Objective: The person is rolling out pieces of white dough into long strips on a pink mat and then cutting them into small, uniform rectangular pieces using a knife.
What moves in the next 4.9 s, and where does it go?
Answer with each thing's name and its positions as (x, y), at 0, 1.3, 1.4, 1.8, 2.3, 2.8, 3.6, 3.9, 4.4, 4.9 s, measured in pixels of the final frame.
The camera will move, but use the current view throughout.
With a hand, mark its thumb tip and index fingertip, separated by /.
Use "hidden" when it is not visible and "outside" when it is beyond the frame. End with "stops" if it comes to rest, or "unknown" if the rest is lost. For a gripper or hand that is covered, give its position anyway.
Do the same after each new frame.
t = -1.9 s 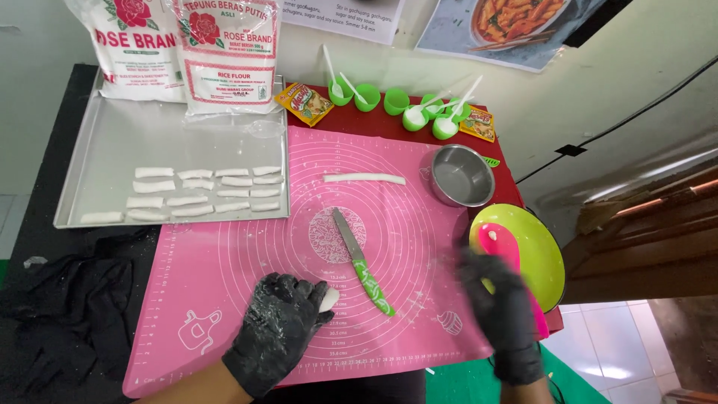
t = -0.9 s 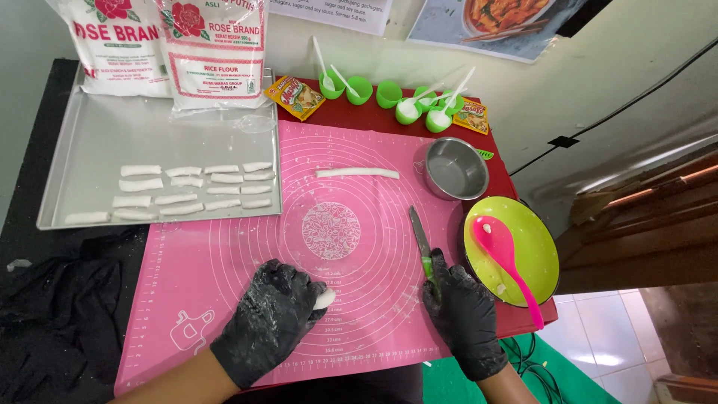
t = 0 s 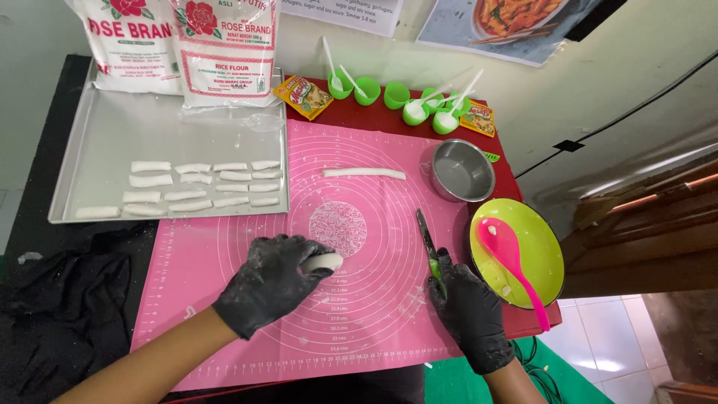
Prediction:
green-handled knife: (433, 259) (397, 216) (397, 215) (394, 216) (393, 216) (389, 216) (388, 217) (391, 216) (378, 217) (377, 218)
left hand: (334, 261)/(333, 260) (329, 271)/(330, 253) (329, 269)/(330, 250) stops
right hand: (433, 278)/(443, 248) (393, 230)/(403, 200) (393, 229)/(403, 199) (390, 231)/(400, 200) (389, 231)/(398, 202) (386, 231)/(397, 202) (382, 232)/(395, 202) (383, 233)/(397, 201) (375, 237)/(382, 201) (373, 237)/(382, 202)

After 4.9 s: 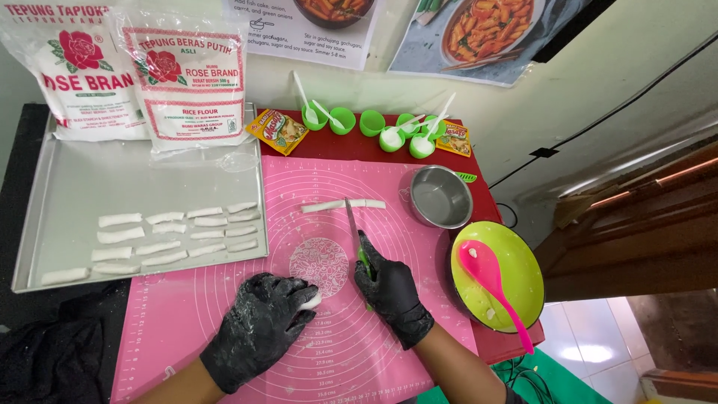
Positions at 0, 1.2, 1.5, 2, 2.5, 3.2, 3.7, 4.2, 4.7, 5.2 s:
green-handled knife: (360, 249) (358, 250) (358, 249) (358, 250) (364, 250) (400, 241) (348, 241) (338, 248) stops
right hand: (357, 269)/(364, 233) (357, 268)/(362, 234) (356, 269)/(362, 233) (355, 268)/(361, 234) (366, 262)/(366, 231) (401, 259)/(400, 224) (344, 261)/(349, 223) (334, 273)/(339, 235) stops

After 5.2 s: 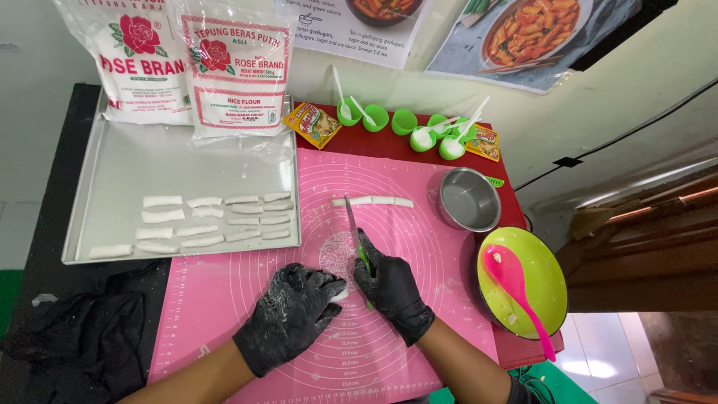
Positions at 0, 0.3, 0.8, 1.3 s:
green-handled knife: (360, 247) (362, 247) (372, 278) (408, 262)
small short piece of white dough: (339, 202) (338, 202) (324, 218) (324, 218)
right hand: (355, 267)/(359, 232) (362, 260)/(361, 230) (376, 278)/(363, 257) (414, 268)/(401, 253)

